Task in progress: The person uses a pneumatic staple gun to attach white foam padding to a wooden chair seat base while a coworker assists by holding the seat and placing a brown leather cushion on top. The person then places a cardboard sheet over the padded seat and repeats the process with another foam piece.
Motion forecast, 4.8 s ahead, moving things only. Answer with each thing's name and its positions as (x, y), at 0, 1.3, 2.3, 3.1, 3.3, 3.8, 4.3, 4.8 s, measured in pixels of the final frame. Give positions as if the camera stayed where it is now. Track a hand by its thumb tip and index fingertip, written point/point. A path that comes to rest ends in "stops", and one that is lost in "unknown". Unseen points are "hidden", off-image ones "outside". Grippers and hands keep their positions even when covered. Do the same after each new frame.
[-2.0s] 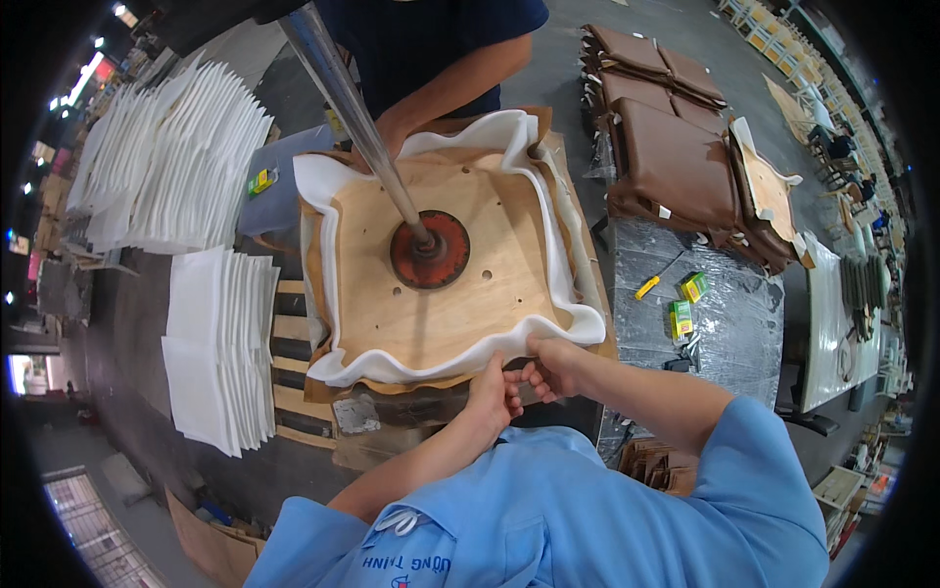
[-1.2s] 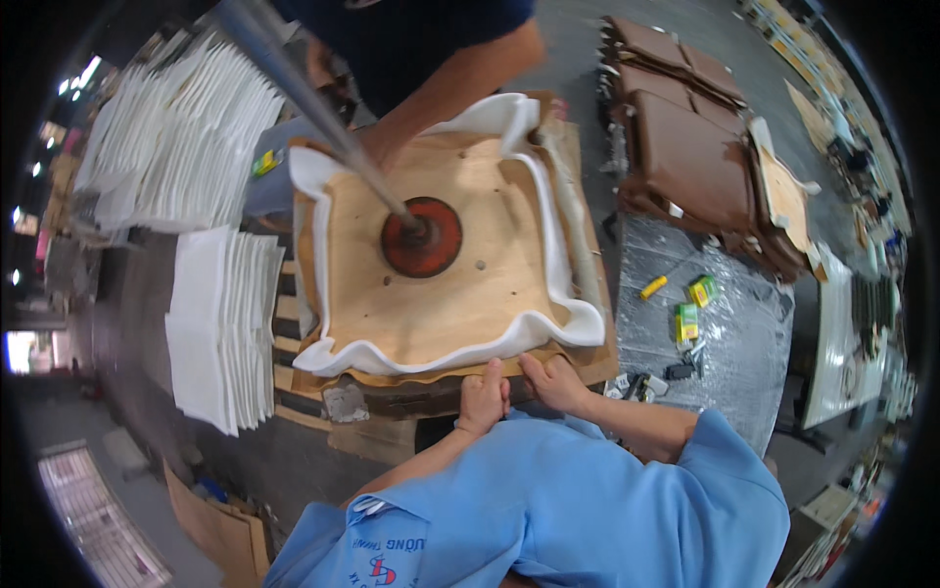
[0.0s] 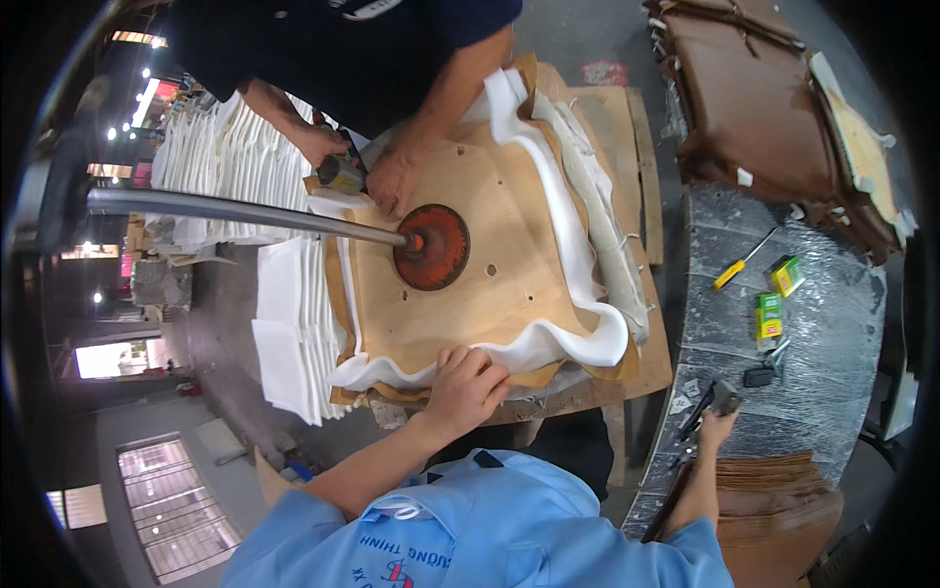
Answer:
plywood chair seat with white foam and brown leather cover: (458, 257) (454, 253) (452, 258) (428, 261) (423, 264) (450, 256) stops
gray pneumatic staple gun: (717, 403) (564, 350) (574, 350) (575, 383) (568, 372) (550, 366) (500, 416) (479, 397)
left hand: (511, 386)/(503, 375) (545, 339)/(538, 332) (538, 339)/(535, 339) (457, 352)/(461, 346) (442, 412)/(441, 386) (464, 379)/(457, 372) (458, 370)/(454, 367) (459, 371)/(455, 368)
right hand: (708, 403)/(731, 394) (543, 364)/(559, 352) (545, 369)/(561, 356) (546, 397)/(573, 359) (541, 389)/(567, 356) (529, 378)/(553, 348) (474, 417)/(502, 399) (453, 406)/(489, 380)

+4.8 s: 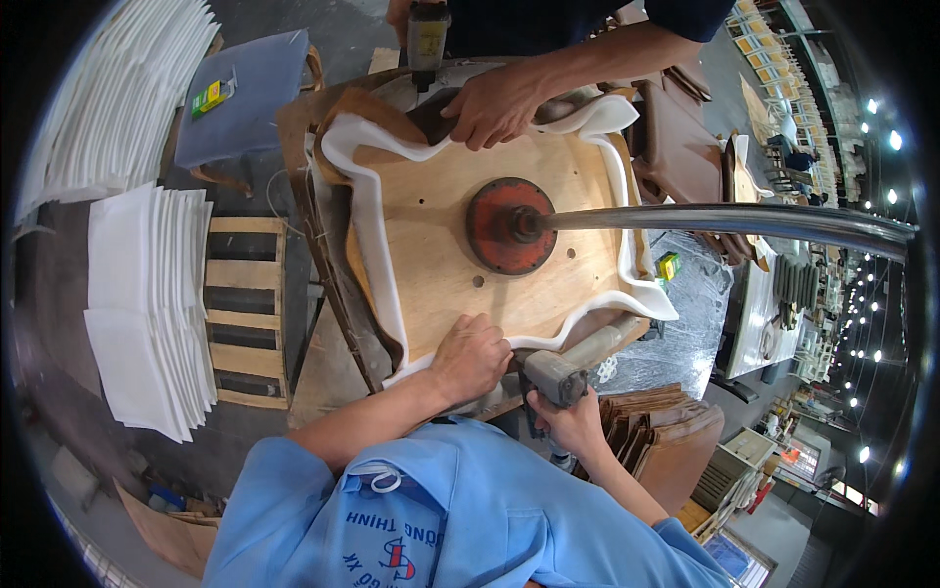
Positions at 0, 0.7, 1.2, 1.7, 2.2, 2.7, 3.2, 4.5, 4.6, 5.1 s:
gray pneumatic staple gun: (552, 381) (558, 389) (623, 361) (614, 335) (609, 330) (610, 341) (602, 339) (596, 352) stops
left hand: (508, 360)/(500, 357) (515, 346)/(507, 341) (571, 330)/(559, 320) (573, 321)/(565, 314) (574, 325)/(565, 309) (567, 332)/(558, 320) (568, 330)/(559, 320) (552, 334)/(547, 327) (551, 335)/(546, 328) (545, 342)/(539, 326)
right hand: (526, 397)/(541, 363) (540, 399)/(554, 368) (605, 369)/(608, 357) (596, 349)/(599, 338) (591, 347)/(599, 320) (593, 358)/(598, 338) (587, 356)/(593, 330) (579, 369)/(582, 349) (576, 370)/(579, 350) (576, 365)/(581, 341)

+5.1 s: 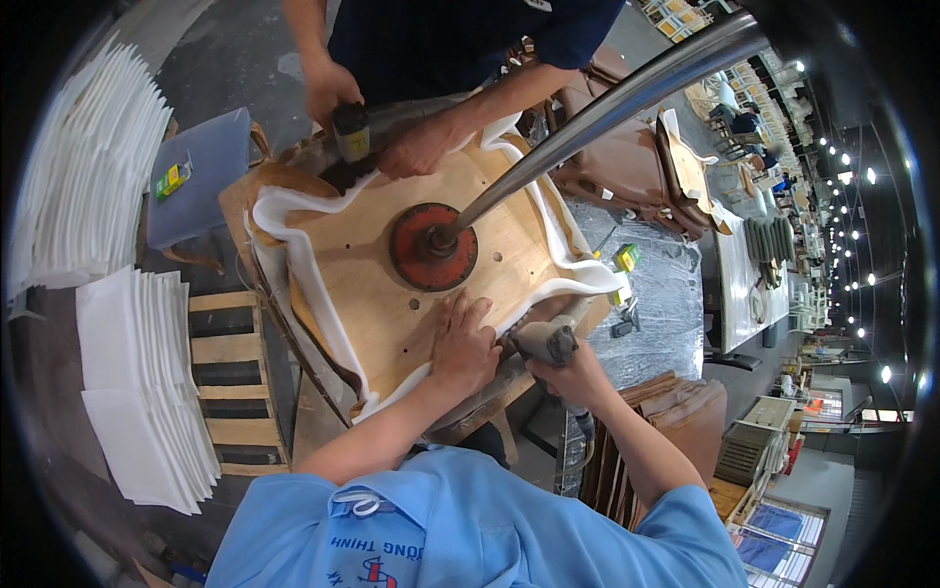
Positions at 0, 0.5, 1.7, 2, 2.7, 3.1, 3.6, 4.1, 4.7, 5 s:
gray pneumatic staple gun: (543, 345) (537, 352) (539, 362) (534, 363) (531, 360) (520, 369) (522, 370) (513, 391) (496, 385) (484, 382)
left hand: (497, 350)/(488, 337) (499, 346)/(490, 341) (487, 363)/(479, 352) (486, 356)/(480, 352) (478, 359)/(474, 349) (478, 356)/(474, 353) (458, 358)/(460, 338) (434, 360)/(431, 343) (341, 389)/(341, 388) (333, 372)/(332, 372)
right hand: (528, 365)/(531, 342) (519, 368)/(523, 339) (522, 382)/(526, 360) (517, 383)/(522, 359) (513, 380)/(518, 357) (504, 389)/(509, 361) (504, 391)/(508, 369) (492, 403)/(510, 364) (477, 400)/(501, 358) (467, 402)/(487, 356)

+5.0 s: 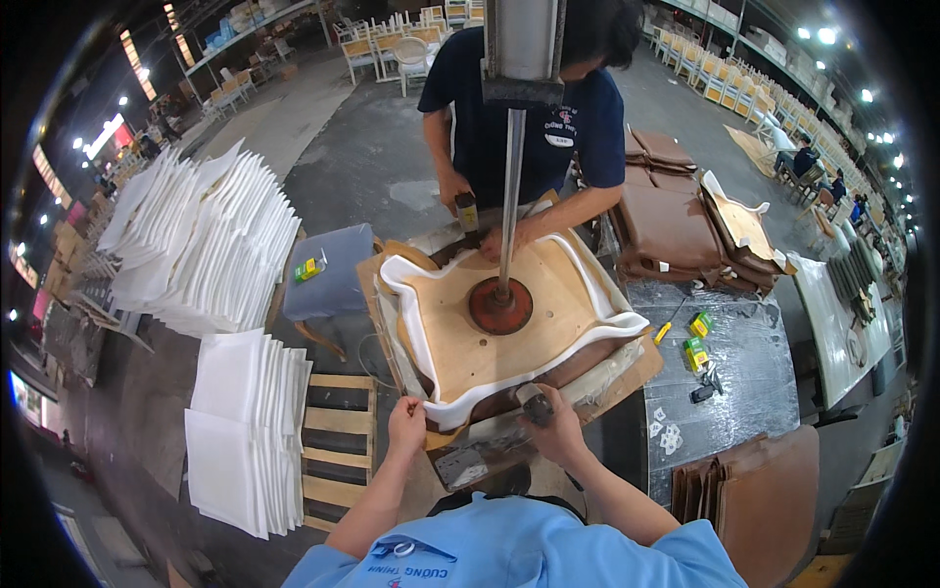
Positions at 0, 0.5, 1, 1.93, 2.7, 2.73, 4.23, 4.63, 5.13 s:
gray pneumatic staple gun: (535, 404) (530, 405) (543, 402) (540, 404) (544, 407) (543, 407) (551, 398) (585, 380) (640, 391)
left hand: (421, 399)/(421, 401) (420, 399)/(420, 401) (431, 397)/(428, 405) (435, 398)/(429, 407) (433, 404)/(424, 414) (433, 404)/(424, 414) (443, 420)/(438, 423) (418, 401)/(429, 377) (460, 409)/(456, 403)
right hand: (520, 419)/(538, 383) (517, 421)/(534, 383) (526, 412)/(543, 386) (522, 414)/(545, 387) (524, 417)/(546, 389) (524, 417)/(545, 390) (538, 412)/(557, 380) (572, 392)/(587, 357) (616, 401)/(624, 386)

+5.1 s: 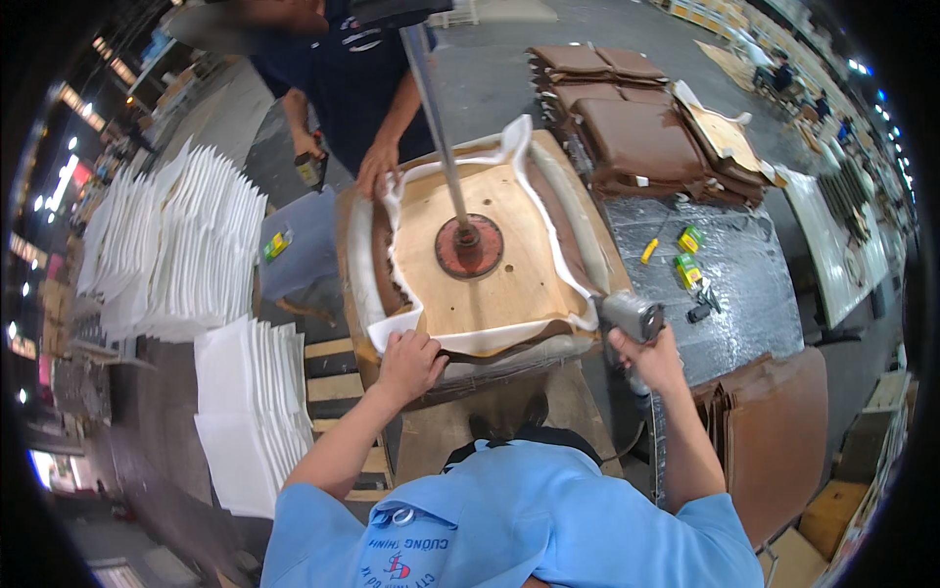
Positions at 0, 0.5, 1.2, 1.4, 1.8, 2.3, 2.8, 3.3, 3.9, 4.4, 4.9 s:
gray pneumatic staple gun: (632, 320) (602, 330) (597, 336) (598, 339) (603, 332) (596, 303) (590, 291) (587, 286) (590, 315) (591, 308) (593, 317)
left hand: (442, 358)/(436, 353) (509, 352)/(502, 338) (563, 319)/(554, 319) (562, 319)/(554, 318) (563, 319)/(552, 320) (563, 305)/(556, 310) (561, 303)/(557, 306) (561, 301)/(557, 304) (510, 353)/(498, 347) (521, 349)/(510, 342) (523, 340)/(517, 342)
right hand: (606, 333)/(614, 315) (584, 343)/(597, 317) (584, 353)/(593, 318) (584, 356)/(592, 322) (590, 351)/(596, 321) (583, 320)/(587, 311) (575, 309)/(583, 304) (572, 303)/(578, 299) (578, 334)/(580, 302) (580, 325)/(584, 295) (576, 335)/(585, 321)

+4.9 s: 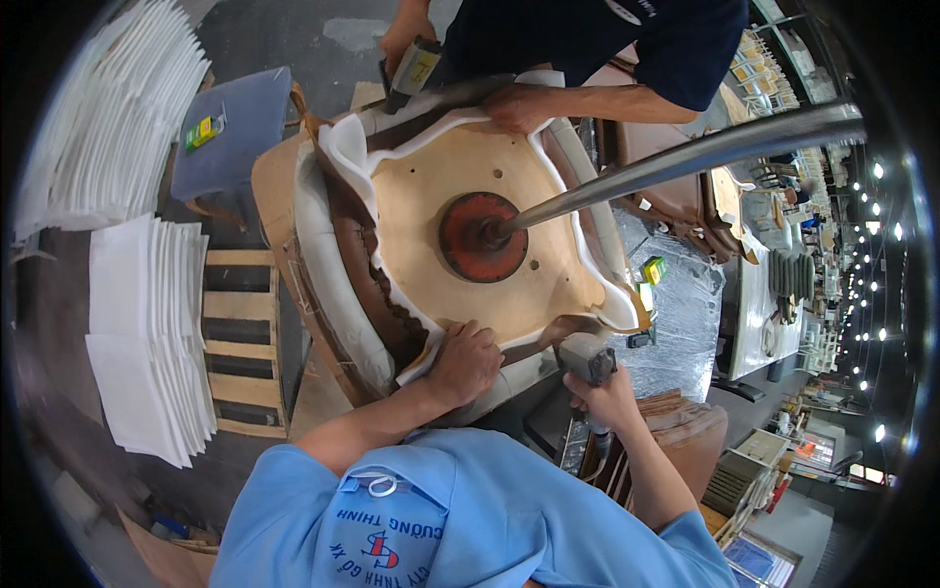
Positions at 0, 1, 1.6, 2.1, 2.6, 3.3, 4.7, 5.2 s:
gray pneumatic staple gun: (585, 363) (544, 352) (602, 363) (596, 329) (588, 320) (583, 320) (575, 324) (570, 326)
left hand: (500, 361)/(492, 361) (503, 356)/(497, 354) (551, 331)/(540, 310) (554, 315)/(547, 309) (553, 318)/(548, 307) (549, 318)/(542, 311) (534, 325)/(530, 315) (530, 326)/(526, 318)
right hand: (564, 378)/(571, 360) (521, 366)/(528, 363) (579, 374)/(582, 366) (578, 341)/(581, 333) (572, 334)/(576, 319) (570, 335)/(573, 326) (560, 340)/(563, 332) (554, 344)/(558, 340)

